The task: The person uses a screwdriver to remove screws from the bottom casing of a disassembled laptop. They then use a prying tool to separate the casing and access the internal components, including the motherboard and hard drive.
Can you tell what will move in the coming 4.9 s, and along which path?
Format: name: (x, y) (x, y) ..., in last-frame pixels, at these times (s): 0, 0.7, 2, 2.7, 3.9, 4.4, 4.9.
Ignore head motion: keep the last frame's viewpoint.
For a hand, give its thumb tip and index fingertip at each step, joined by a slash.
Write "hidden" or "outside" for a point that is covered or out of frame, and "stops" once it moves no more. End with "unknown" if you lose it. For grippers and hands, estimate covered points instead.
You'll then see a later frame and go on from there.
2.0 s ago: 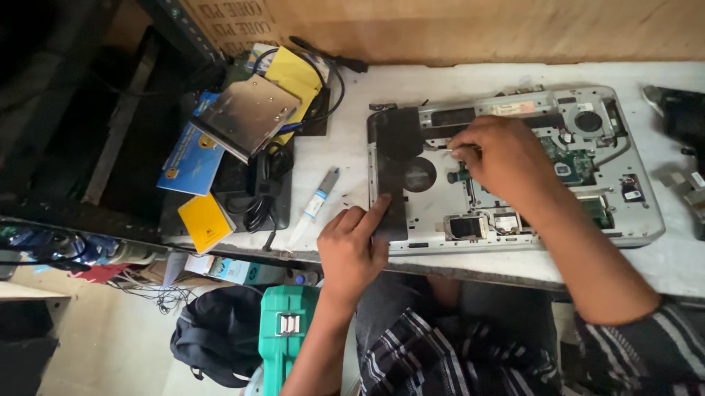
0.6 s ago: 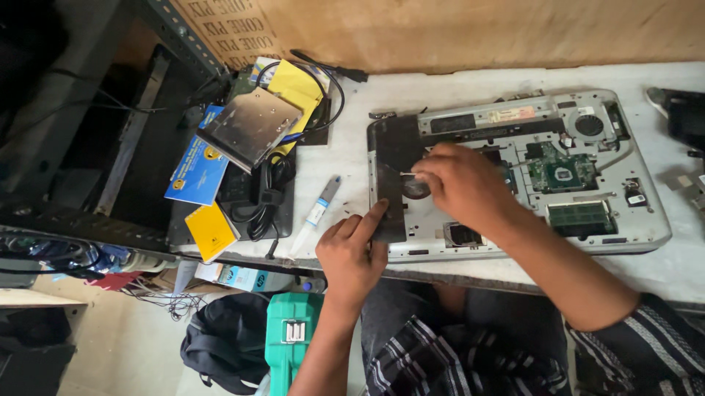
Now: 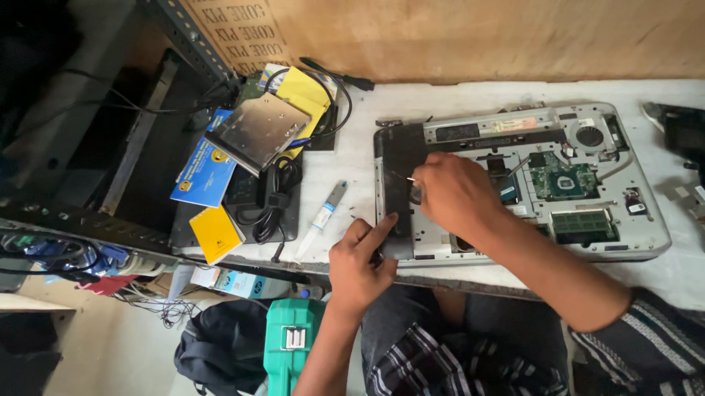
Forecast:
thin metal prying tool: (413, 180) (412, 175) (414, 180) (437, 167) (442, 166) (423, 160) (429, 163)
left hand: (387, 257)/(393, 213) (382, 253)/(394, 214) (378, 244)/(391, 207) (378, 245)/(391, 207) (377, 243)/(390, 208) (378, 243)/(388, 206) (382, 248)/(389, 206)
right hand: (429, 192)/(424, 187) (423, 202)/(424, 187) (426, 184)/(423, 183) (450, 174)/(445, 171) (447, 171)/(450, 167) (433, 174)/(433, 161) (439, 167)/(443, 162)

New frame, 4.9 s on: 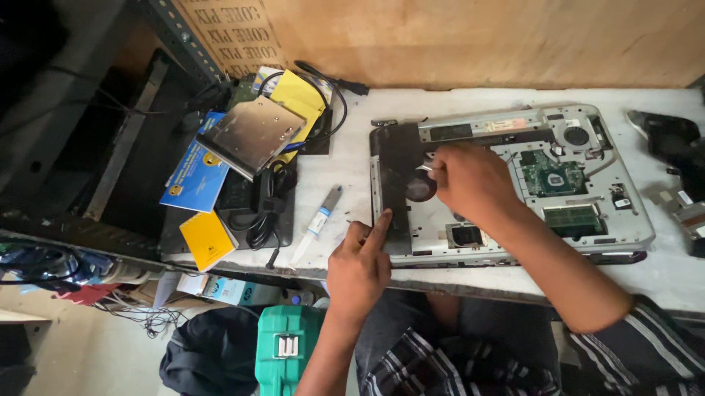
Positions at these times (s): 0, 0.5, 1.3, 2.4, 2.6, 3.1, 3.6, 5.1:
thin metal prying tool: (426, 168) (480, 160) (444, 167) (450, 160) (449, 162) (444, 163) (436, 166) hidden
right hand: (436, 173)/(440, 167) (480, 159)/(469, 162) (442, 169)/(446, 168) (467, 167)/(462, 164) (468, 170)/(459, 164) (461, 172)/(448, 166) (454, 175)/(445, 171) (413, 186)/(419, 175)

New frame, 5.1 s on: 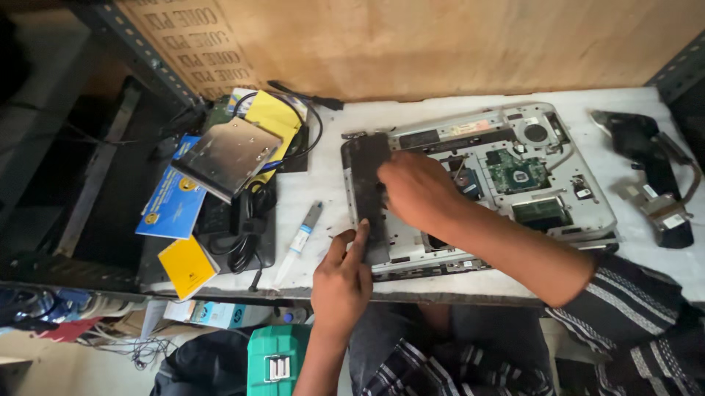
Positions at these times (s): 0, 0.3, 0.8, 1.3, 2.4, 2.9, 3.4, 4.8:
disassembled silver laptop: (476, 188) (477, 190) (477, 183) (478, 187) (474, 184) (477, 191) (475, 192) (490, 208)
thin metal prying tool: hidden hidden hidden hidden hidden (408, 169) (416, 174) (522, 147)
left hand: (358, 264)/(366, 220) (358, 267)/(362, 218) (361, 266)/(355, 215) (362, 266)/(351, 215) (367, 245)/(363, 206) (364, 278)/(366, 223) (393, 197)/(371, 137) (397, 203)/(387, 132)
right hand: (389, 196)/(393, 185) (394, 204)/(394, 189) (383, 209)/(386, 190) (393, 199)/(394, 187) (384, 188)/(394, 180) (416, 173)/(425, 171) (418, 177)/(427, 174) (518, 167)/(517, 133)

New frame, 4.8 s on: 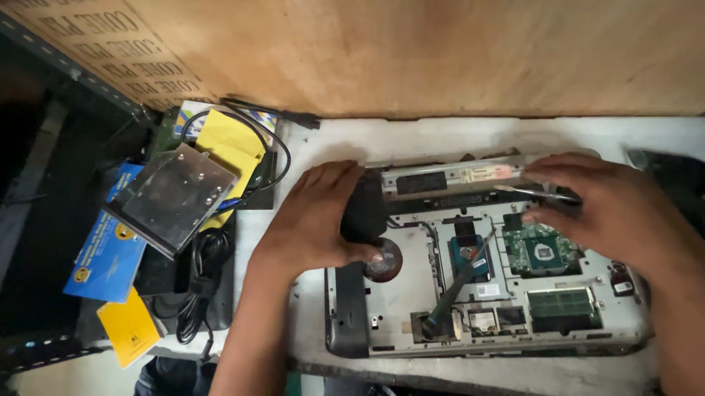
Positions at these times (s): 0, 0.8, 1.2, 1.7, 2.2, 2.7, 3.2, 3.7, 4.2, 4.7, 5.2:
disassembled silver laptop: (485, 255) (483, 257) (480, 253) (472, 255) (476, 251) (481, 254) (467, 253) (473, 264) (475, 286) (476, 298) (431, 260)
thin metal prying tool: (531, 192) (440, 223) (438, 228) hidden hidden hidden (538, 363) (565, 286) (540, 310) (595, 304) (520, 194)
dark-handled screwdriver: (455, 287) (455, 287) (455, 287) (450, 286) (486, 324) (521, 362) outside (586, 317) (574, 340) (658, 326) (574, 192)
left hand: (369, 258)/(361, 166) (390, 220)/(394, 189) (388, 219)/(388, 199) (371, 257)/(352, 162) (323, 190)/(332, 173) (329, 180)/(331, 177) (322, 190)/(308, 198) (302, 272)/(310, 251) (324, 294)/(316, 272) (371, 290)/(340, 307) (331, 311)/(325, 315)
right hand: (523, 220)/(526, 172) (472, 247)/(457, 232) (470, 267)/(450, 227) (469, 283)/(464, 251) (535, 242)/(515, 220) (533, 357)/(538, 333) (539, 358)/(552, 343) (561, 300)/(576, 299) (540, 327)/(567, 325) (565, 324)/(572, 338) (506, 212)/(527, 231)

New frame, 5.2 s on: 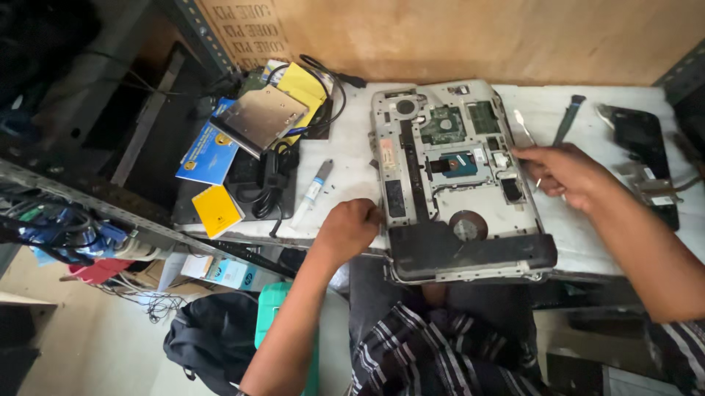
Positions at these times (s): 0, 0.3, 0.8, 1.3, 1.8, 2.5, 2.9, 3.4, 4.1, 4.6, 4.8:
disassembled silver laptop: (457, 181) (462, 189) (464, 176) (467, 167) (469, 174) (481, 176) (489, 199) (483, 211) (476, 161) (470, 149) (470, 149)
thin metal prying tool: (528, 136) (541, 189) (563, 210) (587, 231) (612, 254) (588, 253) (556, 316) (585, 294) (580, 152) (592, 99) (611, 98)
dark-handled screwdriver: (566, 123) (580, 188) (586, 250) (615, 177) (653, 256) (629, 257) (596, 320) (628, 302) (598, 137) (620, 88) (644, 81)
left hand: (378, 213)/(372, 220) (361, 188)/(362, 170) (393, 230)/(408, 204) (456, 235)/(448, 220) (387, 141)/(372, 130) (407, 111)/(384, 117) (439, 116)/(415, 112) (431, 120)/(399, 119) (399, 107)/(370, 133) (496, 206)/(526, 138) (503, 212)/(543, 158)
right hand: (516, 151)/(533, 166) (532, 229)/(546, 195) (539, 278)/(543, 208) (582, 192)/(611, 166) (596, 261)/(602, 262) (569, 277)/(559, 251) (544, 342)/(535, 306) (568, 318)/(552, 300) (572, 165)/(602, 188) (604, 109)/(611, 112) (626, 105)/(625, 110)

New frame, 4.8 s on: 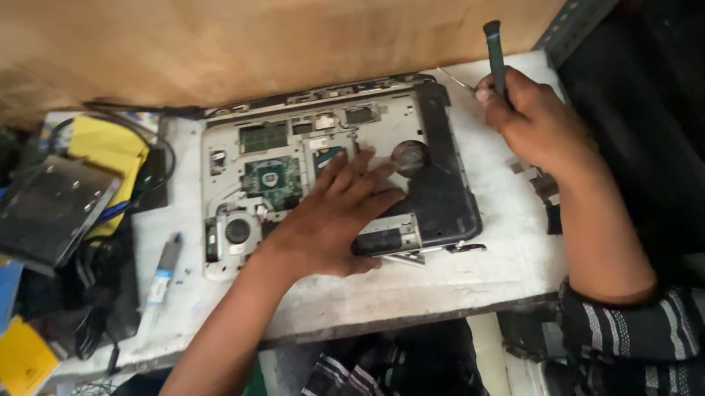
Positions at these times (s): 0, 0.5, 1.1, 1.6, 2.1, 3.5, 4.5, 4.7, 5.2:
thin metal prying tool: (467, 87) (472, 132) (490, 118) (502, 107) (473, 91) (385, 117) (281, 153) (275, 157) (271, 154)
dark-handled screwdriver: (497, 61) (487, 100) (473, 128) (461, 151) stops
left hand: (374, 266)/(401, 191) (370, 241)/(382, 174) (187, 170)/(192, 141) (231, 221)/(251, 197) (277, 247)/(276, 211) (254, 243)/(239, 212) (261, 250)/(241, 219) (260, 240)/(246, 218) (253, 246)/(242, 221)
right hand: (483, 96)/(487, 96) (473, 135)/(489, 136) (471, 135)/(489, 151) (492, 93)/(490, 102) (463, 98)/(472, 81) (371, 130)/(375, 108) (269, 160)/(279, 141) (261, 163)/(270, 148) (257, 163)/(264, 141)

